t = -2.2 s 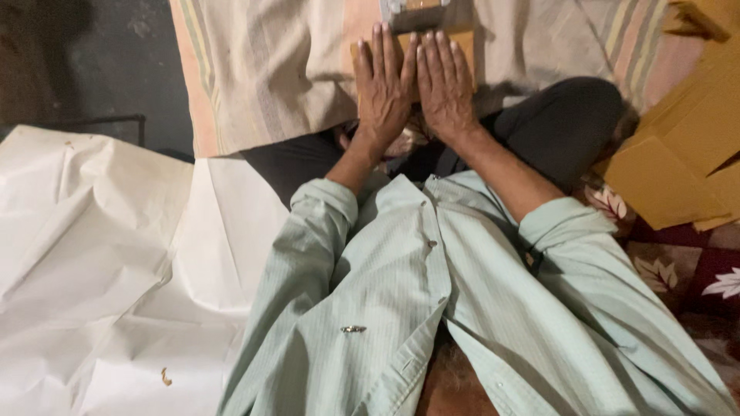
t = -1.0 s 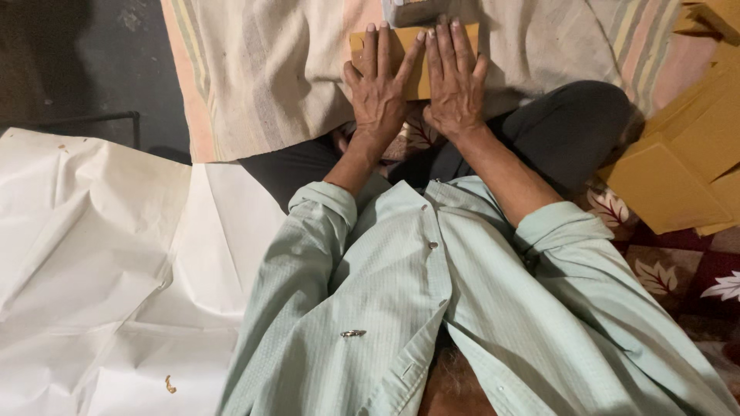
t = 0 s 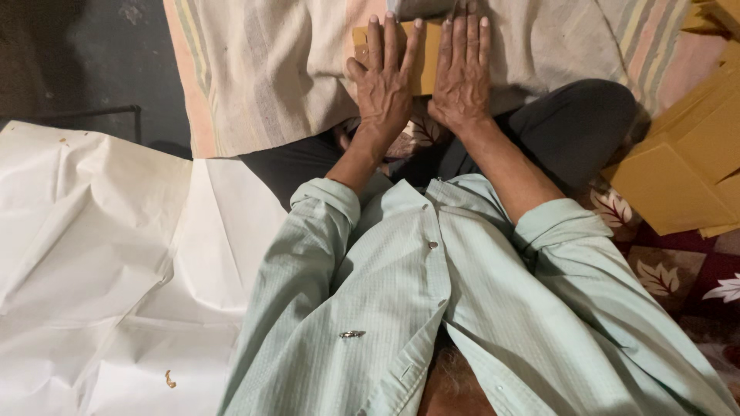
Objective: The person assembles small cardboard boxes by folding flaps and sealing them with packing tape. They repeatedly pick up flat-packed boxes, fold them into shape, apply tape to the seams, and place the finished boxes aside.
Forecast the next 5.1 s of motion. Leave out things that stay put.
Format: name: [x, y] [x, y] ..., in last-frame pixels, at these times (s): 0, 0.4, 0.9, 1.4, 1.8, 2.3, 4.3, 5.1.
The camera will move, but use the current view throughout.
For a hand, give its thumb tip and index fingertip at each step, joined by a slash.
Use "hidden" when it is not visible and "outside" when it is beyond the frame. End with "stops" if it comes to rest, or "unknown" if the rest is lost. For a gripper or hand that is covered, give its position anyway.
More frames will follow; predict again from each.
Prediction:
small brown cardboard box: [420, 58] [419, 60] [415, 62] [414, 63] [424, 93] outside hidden hidden
left hand: [394, 77]/[413, 23] [393, 75]/[417, 26] [409, 81]/[421, 25] [394, 96]/[412, 35] [398, 118]/[424, 71] [418, 140]/[422, 114] [412, 143]/[405, 116] [419, 135]/[409, 112]
right hand: [441, 80]/[455, 23] [441, 75]/[449, 24] [434, 79]/[436, 22] [440, 103]/[423, 36] [452, 133]/[433, 78] [523, 43]/outside outside outside

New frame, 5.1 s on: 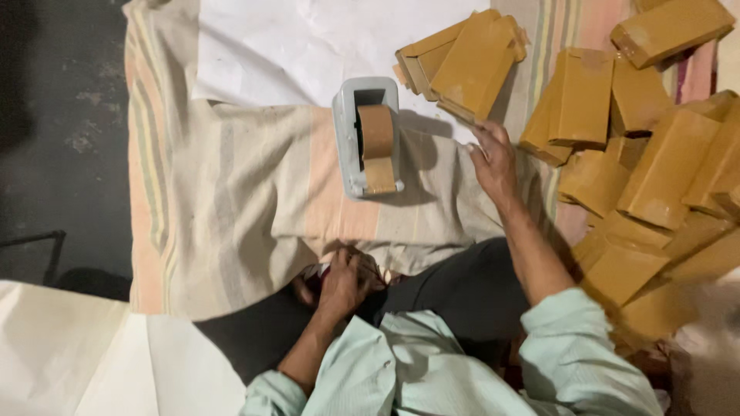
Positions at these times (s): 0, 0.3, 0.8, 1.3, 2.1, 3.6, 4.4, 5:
small brown cardboard box: [475, 66] [467, 170] [403, 235] [389, 239] [382, 266] [384, 311] [376, 278] [384, 264]
left hand: [370, 276]/[360, 254] [402, 260]/[396, 241] [342, 256]/[345, 253] [332, 269]/[287, 251] [367, 272]/[352, 245] [354, 265]/[341, 240] [373, 240]/[369, 223] [376, 223]/[368, 211]
right hand: [470, 146]/[472, 129] [439, 256]/[441, 235] [414, 292]/[413, 278] [439, 240]/[447, 222] [420, 273]/[408, 256] [413, 253]/[395, 256] [411, 185]/[412, 180] [381, 166]/[393, 178]

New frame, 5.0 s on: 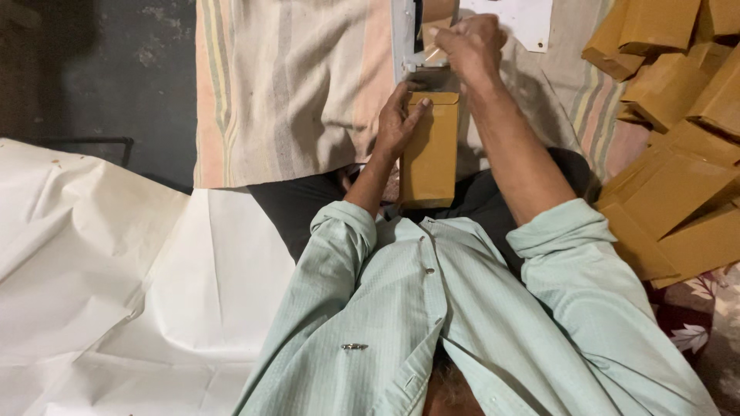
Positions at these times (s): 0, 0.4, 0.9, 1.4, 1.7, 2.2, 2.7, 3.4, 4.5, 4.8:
small brown cardboard box: [429, 148] [428, 146] [429, 144] [430, 145] [431, 145] [429, 147] [427, 149] [432, 164] [435, 170] [429, 169]
left hand: [426, 101]/[418, 93] [427, 99]/[418, 87] [426, 99]/[419, 81] [421, 102]/[418, 83] [421, 104]/[419, 81] [423, 101]/[419, 81] [422, 108]/[416, 98] [421, 146]/[432, 108] [411, 171]/[437, 132] [426, 154]/[422, 128]
right hand: [439, 34]/[451, 44] [440, 76]/[439, 85] [433, 83]/[432, 88] [435, 85]/[437, 86] [433, 88]/[436, 89] [428, 92]/[429, 97] [447, 101]/[443, 116] [435, 122]/[437, 136] [430, 162]/[438, 167] [437, 187]/[445, 201]

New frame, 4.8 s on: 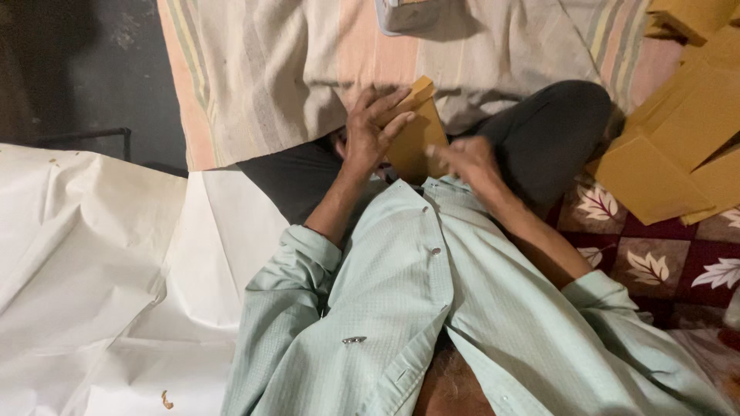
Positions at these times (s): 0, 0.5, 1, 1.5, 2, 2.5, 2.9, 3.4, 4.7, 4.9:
small brown cardboard box: [416, 133] [415, 134] [408, 141] [408, 139] [388, 111] [411, 124] [415, 129] [422, 129] [416, 129] [416, 126]
left hand: [411, 116]/[404, 87] [405, 128]/[403, 89] [400, 117]/[400, 95] [407, 115]/[401, 82] [352, 81]/[341, 62] [381, 109]/[383, 108] [393, 93]/[363, 73] [405, 103]/[382, 73] [399, 69]/[402, 67] [398, 71]/[391, 60]
right hand: [433, 149]/[443, 164] [400, 119]/[412, 88] [402, 118]/[402, 87] [416, 132]/[428, 80] [458, 103]/[438, 81] [433, 120]/[430, 94] [425, 104]/[444, 74] [437, 70]/[438, 81] [435, 82]/[423, 62] [439, 73]/[426, 68]

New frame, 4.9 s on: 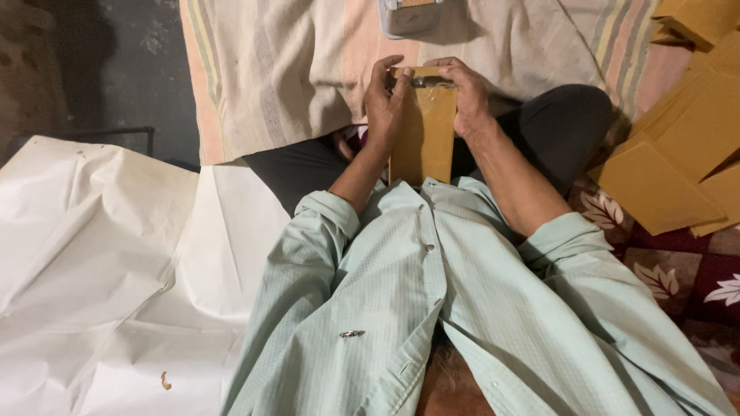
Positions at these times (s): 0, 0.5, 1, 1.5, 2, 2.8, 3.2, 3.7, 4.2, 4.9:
small brown cardboard box: [423, 127] [423, 134] [415, 128] [418, 71] [414, 73] [412, 77] [413, 75] [413, 74] [408, 75] [414, 70]
left hand: [405, 74]/[399, 63] [416, 82]/[408, 88] [436, 133]/[404, 63] [408, 124]/[383, 42] [400, 112]/[385, 43] [417, 107]/[376, 47] [414, 118]/[383, 43] [406, 116]/[387, 43] [354, 106]/[376, 57] [399, 122]/[370, 45]
right hand: [446, 76]/[433, 71] [444, 84]/[435, 89] [425, 86]/[424, 67] [466, 42]/[467, 36] [420, 101]/[466, 26] [428, 113]/[458, 36] [425, 109]/[455, 27] [434, 110]/[448, 33] [459, 74]/[444, 47] [443, 37]/[460, 6]

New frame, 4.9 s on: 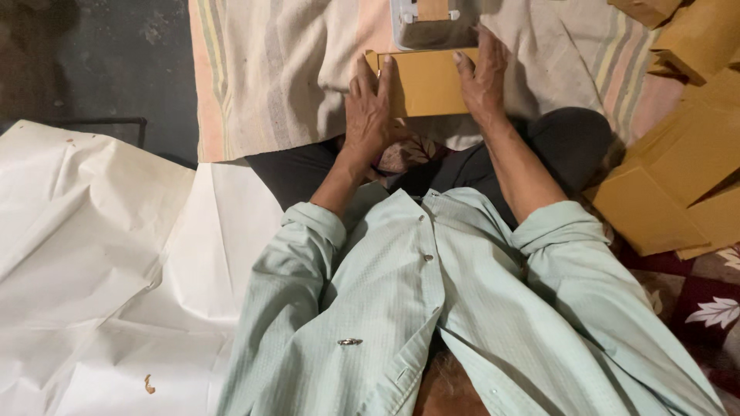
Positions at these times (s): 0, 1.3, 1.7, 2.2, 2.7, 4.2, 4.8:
left hand: [407, 133]/[385, 56] [415, 123]/[375, 46] [413, 124]/[374, 50] [421, 122]/[397, 58] [407, 104]/[419, 63] [407, 104]/[413, 64] [387, 89]/[386, 68]
right hand: [456, 53]/[474, 25] [446, 119]/[461, 47] [442, 122]/[461, 46] [432, 122]/[458, 47] [444, 117]/[458, 48] [438, 114]/[439, 75] [451, 94]/[467, 56]

